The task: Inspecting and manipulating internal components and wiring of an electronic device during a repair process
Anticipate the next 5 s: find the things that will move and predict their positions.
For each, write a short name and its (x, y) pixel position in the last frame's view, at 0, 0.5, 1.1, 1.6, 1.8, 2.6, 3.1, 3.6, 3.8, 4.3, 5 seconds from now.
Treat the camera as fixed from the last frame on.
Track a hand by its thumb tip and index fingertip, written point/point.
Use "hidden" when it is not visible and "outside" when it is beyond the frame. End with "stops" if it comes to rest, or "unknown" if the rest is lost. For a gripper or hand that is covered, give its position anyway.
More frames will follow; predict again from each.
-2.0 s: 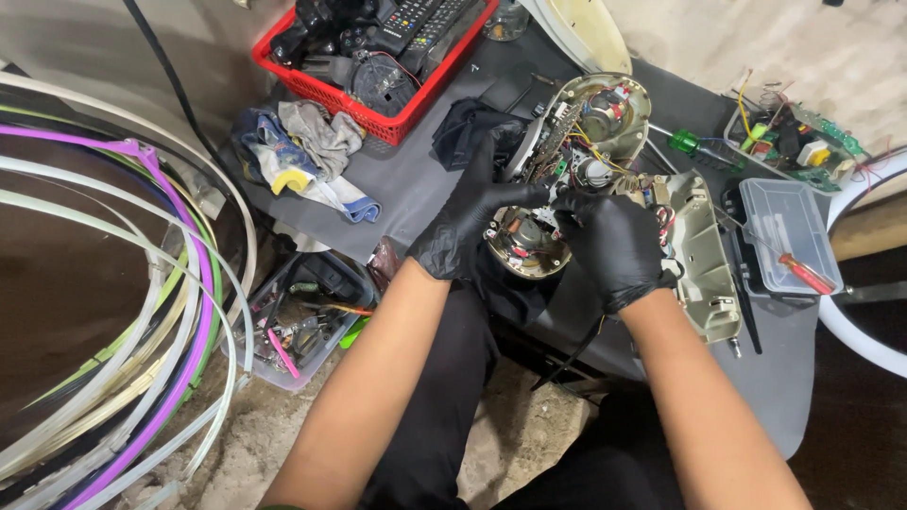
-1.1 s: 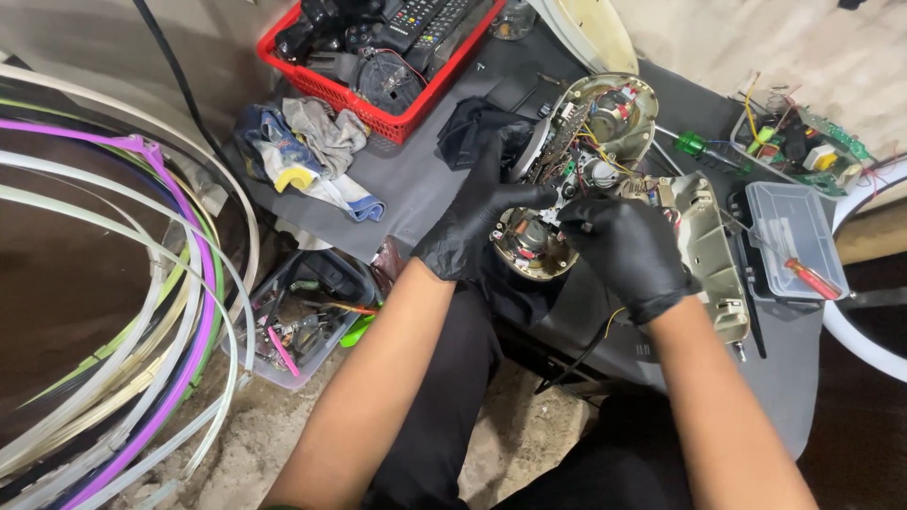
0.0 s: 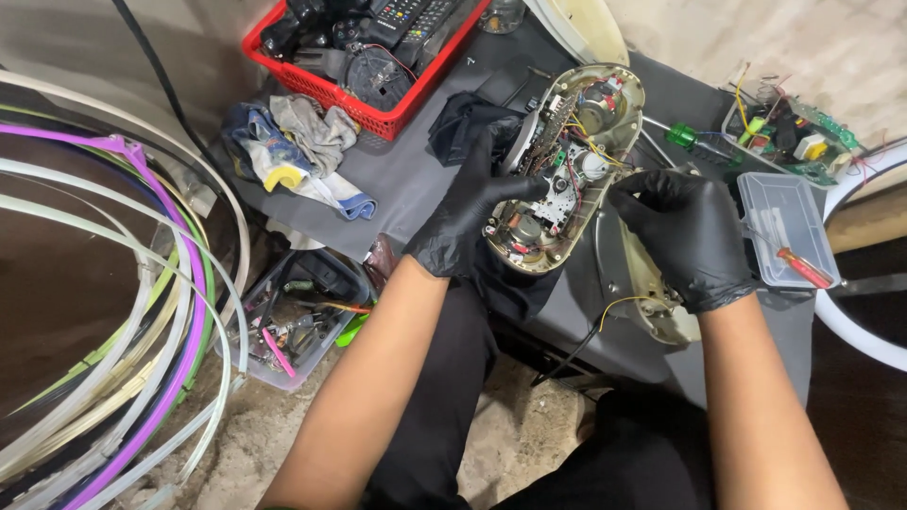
left hand: (562, 173)/(523, 119) (566, 182)/(529, 123) (565, 184)/(528, 122) (559, 172)/(519, 114) (566, 183)/(527, 120) (545, 191)/(519, 112) (536, 207)/(515, 114) (514, 229)/(501, 124) (519, 229)/(509, 108) (512, 224)/(498, 103) (499, 225)/(477, 123)
right hand: (610, 196)/(612, 184) (614, 203)/(614, 189) (624, 204)/(624, 192) (597, 202)/(595, 189) (605, 190)/(602, 178) (611, 150)/(613, 140) (634, 143)/(632, 143) (641, 150)/(645, 148) (637, 153)/(641, 149) (635, 147)/(641, 146) (628, 187)/(623, 177)

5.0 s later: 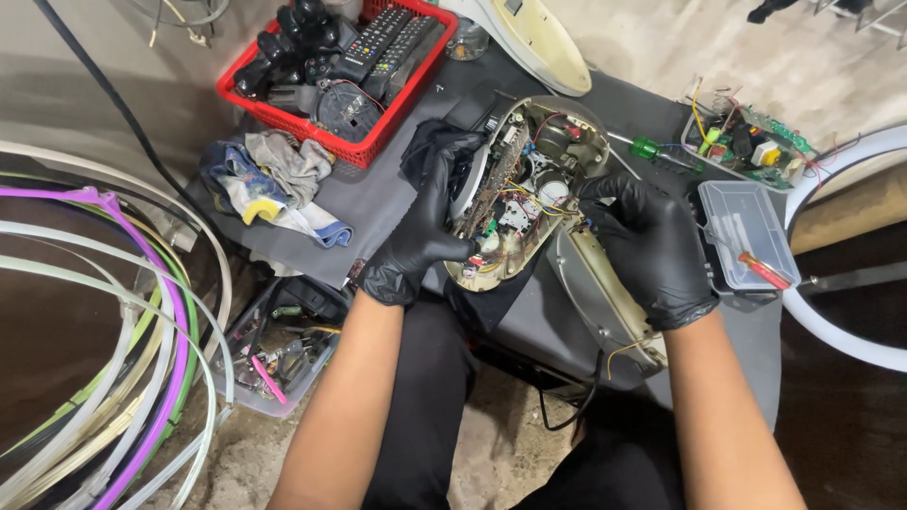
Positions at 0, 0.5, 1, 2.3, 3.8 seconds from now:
left hand: (470, 246)/(444, 150) (481, 240)/(458, 136) (475, 242)/(452, 143) (473, 253)/(448, 150) (482, 244)/(468, 143)
right hand: (584, 207)/(577, 198) (575, 244)/(564, 230) (591, 191)/(598, 183) (580, 190)/(580, 180) (622, 180)/(626, 171)

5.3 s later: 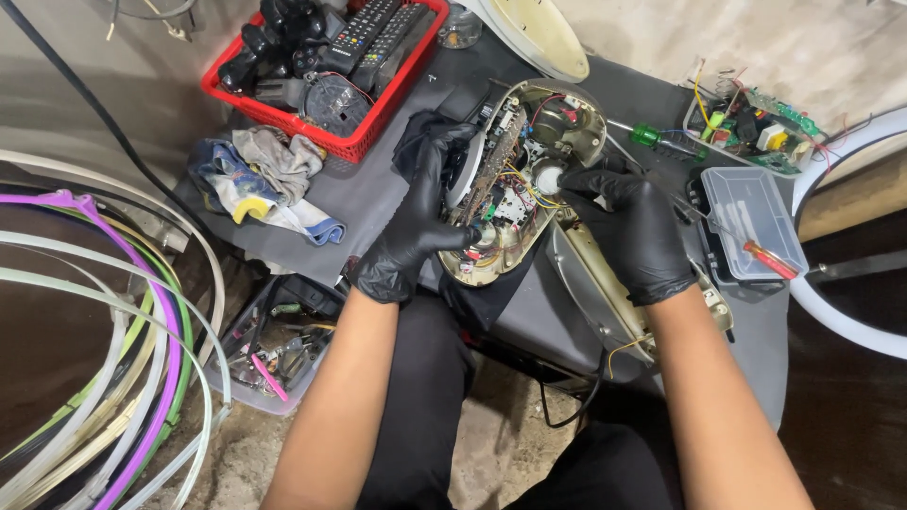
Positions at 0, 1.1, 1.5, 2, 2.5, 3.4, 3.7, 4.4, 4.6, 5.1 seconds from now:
left hand: (475, 230)/(441, 134) (467, 235)/(455, 152) (478, 229)/(460, 131) (481, 238)/(465, 132) (467, 248)/(464, 165) (482, 241)/(476, 155) (475, 240)/(466, 170) (487, 237)/(477, 142) stops
right hand: (560, 189)/(555, 173) (562, 193)/(566, 186) (573, 180)/(576, 175) (583, 191)/(586, 185) (582, 175)/(588, 173) (575, 169)/(579, 161) stops

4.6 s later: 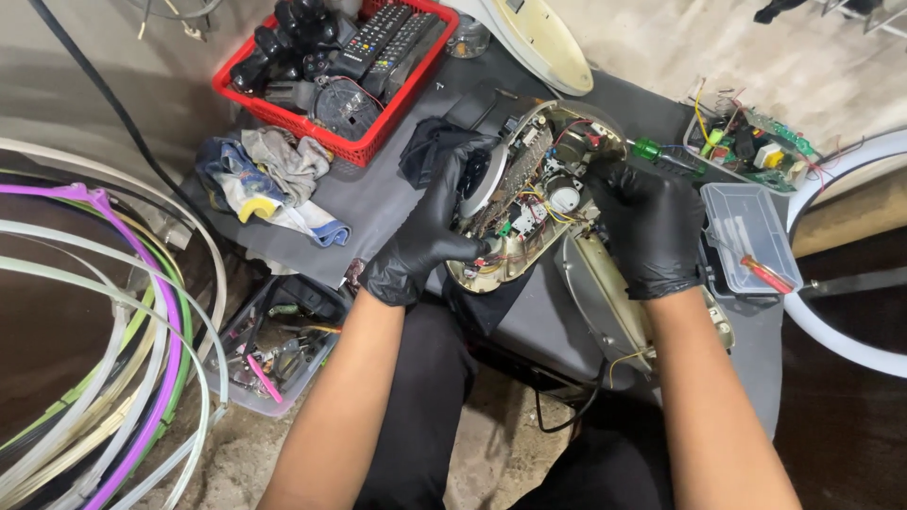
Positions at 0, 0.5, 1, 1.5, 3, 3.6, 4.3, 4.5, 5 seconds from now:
left hand: (493, 244)/(488, 156) (490, 243)/(488, 153) (487, 249)/(484, 167) (492, 246)/(489, 161) (495, 241)/(479, 161) (516, 238)/(486, 142) (513, 210)/(479, 141) (500, 213)/(477, 144) (499, 226)/(475, 139)
right hand: (591, 181)/(589, 172) (584, 180)/(583, 174) (585, 187)/(586, 178) (582, 186)/(583, 176) (576, 205)/(593, 190) (576, 201)/(574, 197) (560, 222)/(565, 207) (574, 243)/(570, 225) (583, 247)/(583, 231)

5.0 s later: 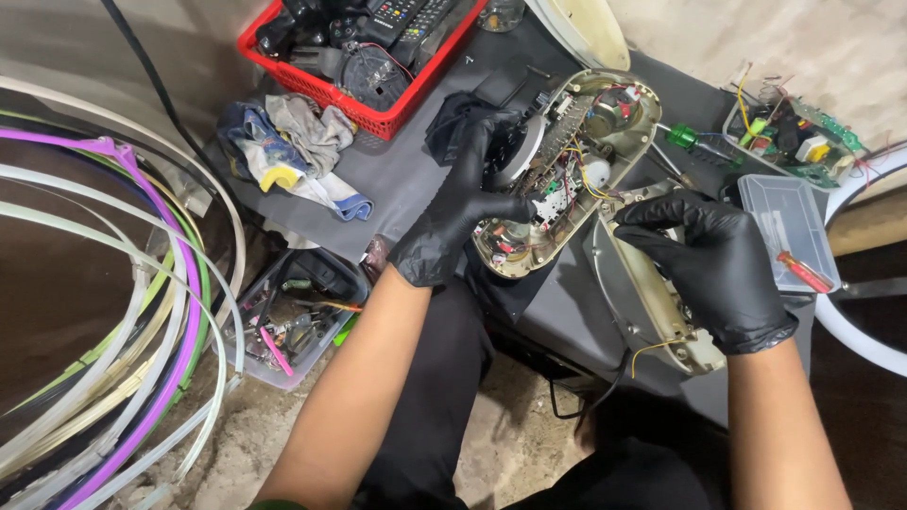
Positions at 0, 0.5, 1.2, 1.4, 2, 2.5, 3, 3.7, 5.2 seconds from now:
left hand: (531, 206)/(510, 115) (530, 206)/(513, 112) (526, 205)/(508, 115) (531, 202)/(501, 107) (528, 207)/(520, 117) (524, 203)/(509, 113) (533, 210)/(505, 113) (533, 208)/(514, 122) (521, 218)/(508, 139)
right hand: (621, 232)/(622, 216) (633, 228)/(631, 210) (648, 251)/(655, 236) (643, 247)/(643, 227) (620, 225)/(618, 215) (618, 224)/(616, 206) (630, 250)/(619, 243) (529, 259)/(532, 238) (614, 237)/(609, 223)

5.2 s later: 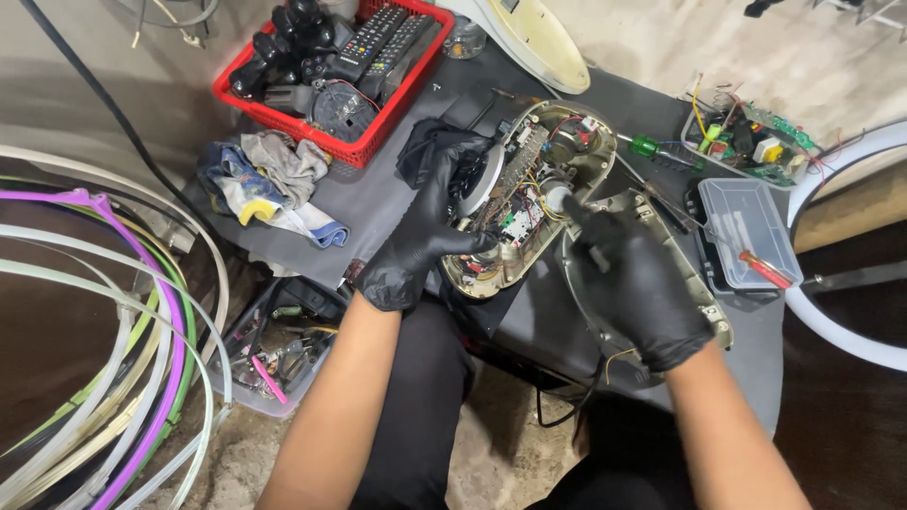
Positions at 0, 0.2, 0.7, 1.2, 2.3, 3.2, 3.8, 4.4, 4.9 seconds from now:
oval radio front half with speakers and mechanism: (526, 197) (527, 197) (521, 192) (505, 180) stops
beige radio back casing with power cord: (645, 280) (645, 280) (639, 284) (629, 279) (636, 277) (629, 260) (620, 253) (624, 233) (630, 227)
left hand: (487, 236)/(470, 162) (493, 236)/(458, 143) (501, 220)/(473, 138) (502, 177)/(467, 142) (617, 306)/(570, 333) (640, 303)/(614, 294) (594, 293)/(594, 271) (588, 286)/(587, 236) (595, 285)/(565, 223)
right hand: (576, 249)/(571, 235) (656, 217)/(641, 199) (656, 247)/(644, 234) (648, 243)/(633, 228) (671, 240)/(663, 226) (678, 218)/(673, 204) (679, 225)/(681, 207) (693, 215)/(693, 201) (701, 217)/(698, 196)

